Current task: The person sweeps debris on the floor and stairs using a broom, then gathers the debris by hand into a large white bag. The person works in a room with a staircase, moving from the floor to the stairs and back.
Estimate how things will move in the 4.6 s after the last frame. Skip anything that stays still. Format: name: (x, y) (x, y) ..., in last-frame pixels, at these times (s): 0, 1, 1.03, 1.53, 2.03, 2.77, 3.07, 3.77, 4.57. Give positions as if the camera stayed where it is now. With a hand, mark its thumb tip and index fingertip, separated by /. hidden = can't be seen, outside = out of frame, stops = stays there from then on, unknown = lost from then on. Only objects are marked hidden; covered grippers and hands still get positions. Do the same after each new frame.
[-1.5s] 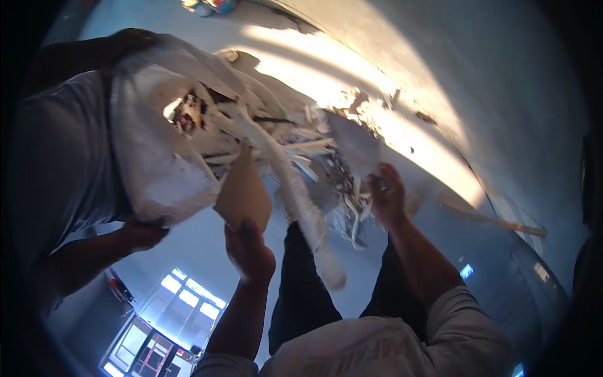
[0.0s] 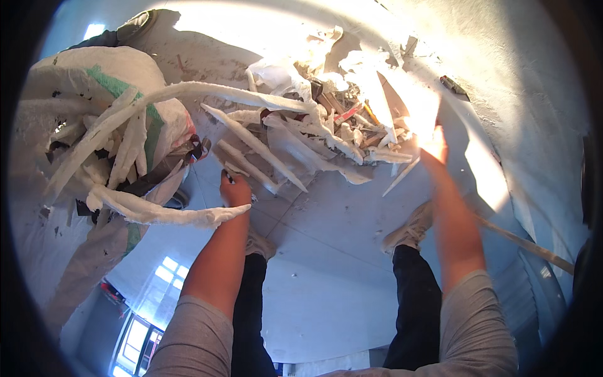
brown cardboard piece: (234, 164) (279, 117) (279, 117) (328, 192) (110, 337) (54, 150) hidden (242, 54) (324, 74)
cardboard piece with a pale side: (413, 108) (325, 108) (327, 109) (399, 173) (116, 336) (45, 140) hidden (457, 102) (489, 163)
bundle of long white foam strips and debris: (325, 123) (303, 116) (305, 118) (354, 170) (150, 284) (101, 160) hidden hidden hidden
clump of crumpled plastic and foam scraps: hidden hidden hidden hidden (323, 101) (323, 101) (323, 101) (323, 101) (355, 119)
left hand: (237, 175)/(226, 168) (310, 133)/(298, 118) (311, 132)/(300, 119) (373, 220)/(354, 192) (115, 354)/(117, 308) (66, 181)/(69, 180) unknown
right hand: (421, 136)/(430, 128) (325, 139)/(327, 109) (324, 141)/(326, 111) (387, 226)/(389, 187) outside/(116, 319) (56, 173)/(66, 152) (92, 363)/(74, 325) (463, 127)/(463, 117) (488, 181)/(488, 178)

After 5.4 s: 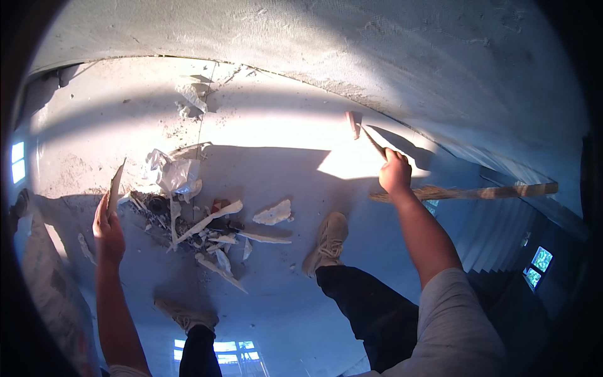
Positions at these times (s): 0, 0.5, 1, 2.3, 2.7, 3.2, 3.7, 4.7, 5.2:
brown cardboard piece: (116, 187) (123, 197) (139, 257) (125, 259) (112, 224) (126, 180) (181, 202) (212, 275) hidden
cardboard piece with a pale side: (374, 143) (316, 143) (312, 181) (197, 147) (208, 181) (336, 230) (258, 221) (251, 284) outside
clump of crumpled plastic and foam scraps: (184, 203) (184, 203) (184, 203) (184, 203) (184, 203) (184, 203) (211, 228) (244, 281) hidden
left hand: (110, 214)/(106, 195) (125, 219)/(118, 200) (139, 265)/(131, 253) (137, 273)/(121, 264) (118, 244)/(109, 229) (127, 204)/(123, 186) (187, 225)/(178, 205) (233, 298)/(211, 274) unknown
right hand: (389, 162)/(387, 150) (329, 167)/(329, 151) (337, 186)/(341, 159) (228, 166)/(213, 147) (240, 197)/(221, 178) (324, 236)/(330, 229) (248, 244)/(254, 227) (243, 281)/(227, 266) unknown

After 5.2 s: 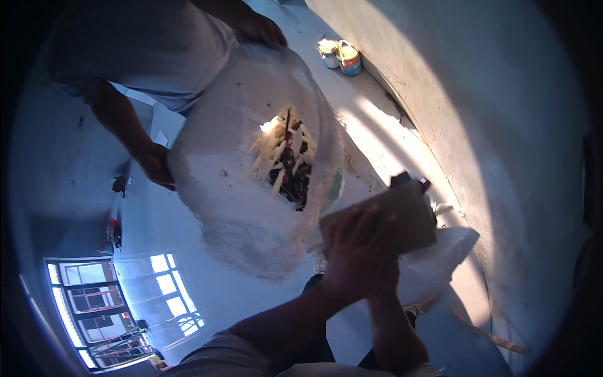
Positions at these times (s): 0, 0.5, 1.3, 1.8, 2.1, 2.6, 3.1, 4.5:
brown cardboard piece: (384, 222) (232, 133) (334, 284) (301, 259) (341, 239) (327, 259) (367, 254) (377, 249)
cardboard piece with a pale side: (395, 233) (352, 171) (461, 207) (443, 191) (408, 211) (454, 201) (398, 232) (389, 244)
clump of crumpled plastic and foam scraps: (419, 245) (280, 146) hidden hidden hidden hidden hidden hidden
left hand: (386, 250)/(394, 218) (230, 155)/(226, 144) (337, 286)/(336, 286) (308, 262)/(303, 259) (345, 249)/(339, 241) (334, 268)/(329, 262) (376, 260)/(366, 257) (384, 257)/(381, 250)
right hand: (359, 251)/(371, 236) (339, 199)/(340, 194) (462, 220)/(464, 213) (447, 205)/(446, 193) (416, 227)/(416, 216) (457, 215)/(459, 204) (404, 245)/(406, 233) (394, 255)/(389, 242)

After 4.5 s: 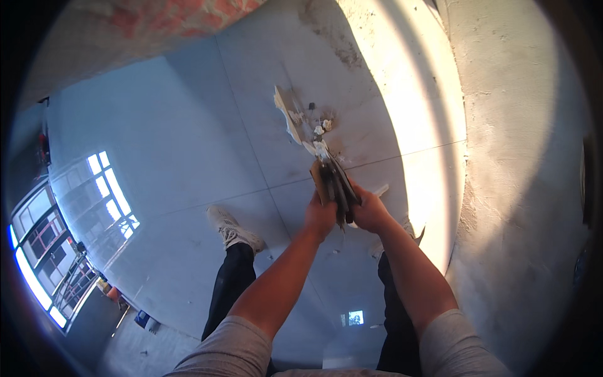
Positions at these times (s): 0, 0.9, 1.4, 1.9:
brown cardboard piece: (319, 182) hidden hidden (244, 103)
cardboard piece with a pale side: (346, 182) hidden hidden (386, 225)

